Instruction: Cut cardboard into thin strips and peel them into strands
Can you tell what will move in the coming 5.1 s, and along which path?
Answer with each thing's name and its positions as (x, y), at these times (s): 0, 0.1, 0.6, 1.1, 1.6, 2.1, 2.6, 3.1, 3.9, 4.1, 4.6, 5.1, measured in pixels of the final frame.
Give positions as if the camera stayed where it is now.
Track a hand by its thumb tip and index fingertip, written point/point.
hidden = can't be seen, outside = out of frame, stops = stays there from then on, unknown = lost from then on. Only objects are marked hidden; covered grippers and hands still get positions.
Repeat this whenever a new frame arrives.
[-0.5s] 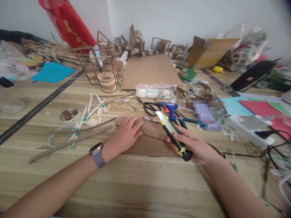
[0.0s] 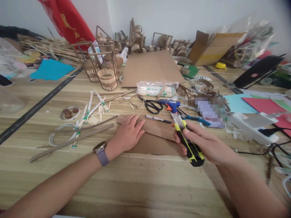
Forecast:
yellow and black utility knife: (188, 141) (188, 147) (163, 149) (162, 149) (182, 149) (182, 151) (176, 150) (151, 148) (156, 150) (158, 150) (162, 150) (170, 152)
left hand: (143, 130)/(143, 121) (143, 130)/(143, 121) (147, 134)/(144, 121) (147, 136)/(143, 121) (147, 135)/(144, 121) (147, 135)/(144, 121) (145, 131)/(144, 120) (148, 134)/(147, 119) stops
right hand: (179, 131)/(175, 132) (173, 137)/(174, 143) (166, 149)/(164, 149) (165, 150)/(165, 151) (173, 150)/(165, 152) (173, 149)/(166, 153) (168, 149)/(161, 152) (165, 149)/(158, 150) (172, 149)/(163, 151) (173, 150)/(165, 151) (179, 149)/(169, 151) (184, 151)/(171, 150)

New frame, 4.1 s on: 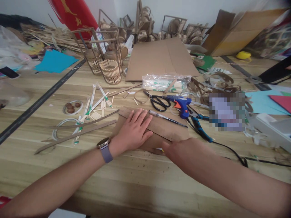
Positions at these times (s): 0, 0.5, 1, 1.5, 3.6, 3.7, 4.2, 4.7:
yellow and black utility knife: (163, 151) (167, 152) (176, 154) (184, 157) (220, 166) (213, 162) (159, 148) (159, 149)
left hand: (152, 133)/(151, 117) (152, 133)/(151, 116) (152, 132)/(151, 117) (151, 133)/(151, 117) (152, 132)/(150, 116) (152, 131)/(150, 116) (150, 125)/(149, 113) (150, 126)/(149, 113)
right hand: (180, 153)/(171, 153) (187, 152)/(176, 153) (193, 154)/(177, 152) (196, 155)/(186, 155) (214, 163)/(219, 168) (207, 163)/(208, 164) (161, 151)/(164, 150) (165, 150)/(165, 151)

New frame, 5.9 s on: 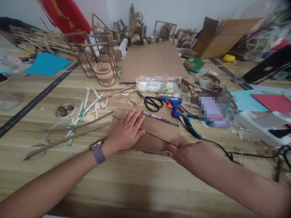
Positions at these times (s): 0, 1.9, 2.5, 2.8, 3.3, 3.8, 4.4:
yellow and black utility knife: (170, 154) (180, 157) (144, 144) (141, 144) (137, 143) (137, 145) (146, 146)
wide dark brown cardboard piece: (145, 142) (146, 142) (139, 137) (138, 136) (137, 136) (137, 138) (140, 138)
left hand: (144, 131)/(144, 116) (143, 124)/(145, 116) (135, 123)/(136, 113) (137, 126)/(137, 114) (138, 127)/(138, 115) stops
right hand: (188, 152)/(174, 151) (178, 155)/(182, 156) (147, 147)/(151, 146) (146, 146)/(149, 147) (152, 144)/(146, 148) (154, 145)/(148, 150) (161, 146)/(154, 150)

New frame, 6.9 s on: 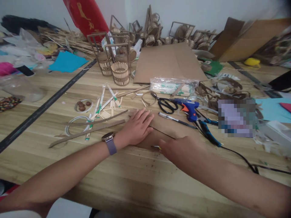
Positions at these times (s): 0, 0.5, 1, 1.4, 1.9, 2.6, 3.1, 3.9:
yellow and black utility knife: (159, 147) (180, 154) (168, 155) (159, 155) (156, 154) (153, 155) (156, 156) (179, 156)
long narrow cardboard piece: (165, 125) (165, 125) (172, 133) (175, 134) stops
wide dark brown cardboard piece: (154, 139) (156, 141) (162, 149) (154, 148) (149, 150) (148, 152) (150, 151) (159, 150)
left hand: (153, 129)/(153, 116) (153, 129)/(153, 116) (158, 136)/(158, 124) (158, 132)/(160, 121) (159, 136)/(160, 123) (160, 139)/(160, 123) (161, 142)/(161, 124) (160, 137)/(162, 124)
right hand: (175, 147)/(169, 151) (192, 152)/(180, 150) unknown

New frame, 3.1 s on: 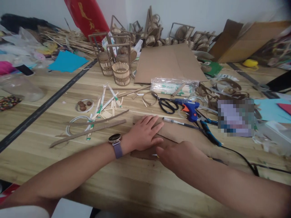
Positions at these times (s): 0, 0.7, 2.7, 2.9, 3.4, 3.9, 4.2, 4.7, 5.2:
yellow and black utility knife: (157, 156) (180, 155) hidden (166, 157) (151, 153) (149, 154) (150, 153) (148, 154) (174, 157)
wide dark brown cardboard piece: (151, 151) (160, 150) (161, 150) (158, 149) (145, 152) (143, 152) (143, 152) (141, 152) (140, 153)
right hand: (174, 156)/(164, 155) (177, 156)/(175, 154) unknown

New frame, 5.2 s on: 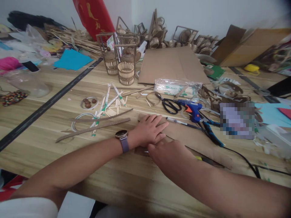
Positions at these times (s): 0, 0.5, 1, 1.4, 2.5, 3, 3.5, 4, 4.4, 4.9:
yellow and black utility knife: (177, 156) (192, 160) (164, 154) (153, 152) (177, 153) (151, 150) (148, 151) (146, 151) (171, 154) (183, 157)
wide dark brown cardboard piece: (143, 151) (156, 149) (156, 147) (146, 151) (161, 148) (144, 151) (142, 151) (141, 150) (139, 151) (150, 150)
right hand: (164, 151)/(156, 151) (175, 154)/(166, 156) (165, 154)/(171, 156) (159, 151)/(159, 151) (176, 155)/(176, 154) (153, 152)/(157, 150) (154, 151)/(155, 151) (155, 151)/(154, 150) (156, 153)/(150, 150) (170, 153)/(164, 154)

